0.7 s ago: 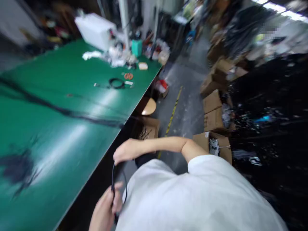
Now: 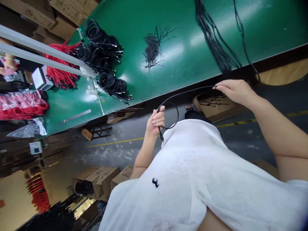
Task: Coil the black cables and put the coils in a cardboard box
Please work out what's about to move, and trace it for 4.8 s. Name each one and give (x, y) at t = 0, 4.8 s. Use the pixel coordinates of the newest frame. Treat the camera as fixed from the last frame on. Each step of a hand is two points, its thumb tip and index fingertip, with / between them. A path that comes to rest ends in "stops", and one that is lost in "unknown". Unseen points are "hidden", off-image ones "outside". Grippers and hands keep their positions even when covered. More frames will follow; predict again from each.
black cable: (169, 113) (188, 87)
right hand: (218, 85)/(214, 86) (225, 88)/(220, 87)

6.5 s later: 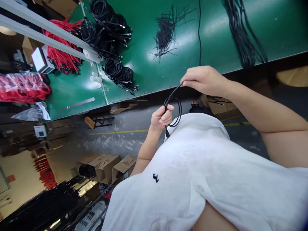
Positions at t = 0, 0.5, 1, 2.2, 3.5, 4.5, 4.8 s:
black cable: (173, 110) (156, 113) (166, 113) (175, 115) (141, 117) (150, 116) (149, 118)
left hand: (160, 105)/(170, 107) (136, 108)/(145, 111) (168, 113)/(175, 114) (175, 115)/(177, 120) (116, 118)/(125, 111) (120, 118)/(126, 111) (136, 111)/(144, 109)
right hand: (184, 81)/(180, 83) (197, 76)/(199, 79) (177, 112)/(177, 113) (179, 106)/(181, 109) (209, 84)/(209, 87) (205, 97)/(207, 99) (202, 104)/(204, 102)

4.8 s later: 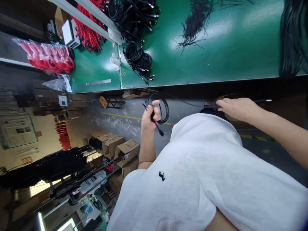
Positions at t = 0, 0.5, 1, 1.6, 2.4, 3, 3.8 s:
black cable: (159, 110) (183, 116) (181, 122) (178, 125) (168, 98) (174, 76) (176, 91)
black twist tie: hidden hidden hidden hidden (243, 4) (201, 83) (176, 97)
left hand: (148, 102)/(156, 101) (186, 124)/(191, 130) (183, 124)/(183, 127) (167, 121)/(170, 121) (165, 94)/(167, 103) (174, 73)/(182, 81) (175, 97)/(177, 94)
right hand: (218, 108)/(220, 106) (192, 113)/(188, 107) (183, 114)/(183, 115) (180, 121)/(177, 112) (236, 20)/(236, 24) (204, 79)/(205, 81) (176, 97)/(180, 100)

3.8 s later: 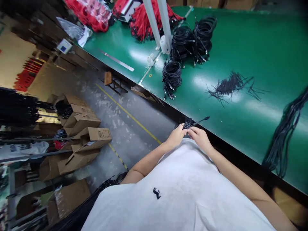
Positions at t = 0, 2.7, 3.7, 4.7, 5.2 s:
black cable: (189, 124) (166, 110) (209, 104) (174, 57) (172, 64)
left hand: (186, 129)/(188, 127) (183, 114)/(183, 114) (189, 104)/(195, 104) (166, 60)/(171, 60) (169, 73)/(173, 76)
right hand: (187, 129)/(188, 134) (176, 119)/(183, 119) (215, 107)/(209, 110) (183, 72)/(180, 77) (196, 97)/(194, 96)

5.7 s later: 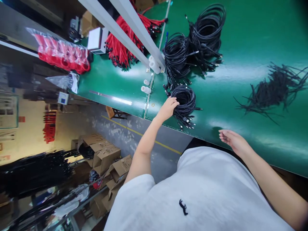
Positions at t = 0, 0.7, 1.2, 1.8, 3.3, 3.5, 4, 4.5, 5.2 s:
black cable: hidden hidden hidden hidden (282, 203) (267, 225) (251, 225) outside outside
left hand: (174, 105)/(179, 105) (175, 109)/(182, 106) (180, 118)/(185, 116) (259, 167)/(263, 170) unknown
right hand: (222, 132)/(219, 132) (219, 137)/(217, 137) (249, 157)/(247, 158) unknown

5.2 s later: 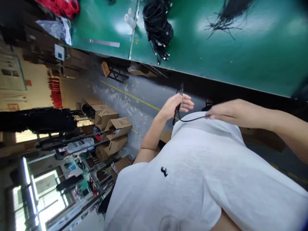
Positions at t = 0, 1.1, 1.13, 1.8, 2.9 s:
black cable: (180, 110) (168, 101) (170, 101) (209, 96) (214, 99)
left hand: (182, 93)/(186, 97) (159, 91)/(163, 84) (159, 90)/(163, 83) (213, 96)/(215, 102) (198, 82)/(215, 81)
right hand: (211, 114)/(207, 116) (239, 93)/(237, 93) (239, 96)/(238, 97) (233, 97)/(230, 101) outside

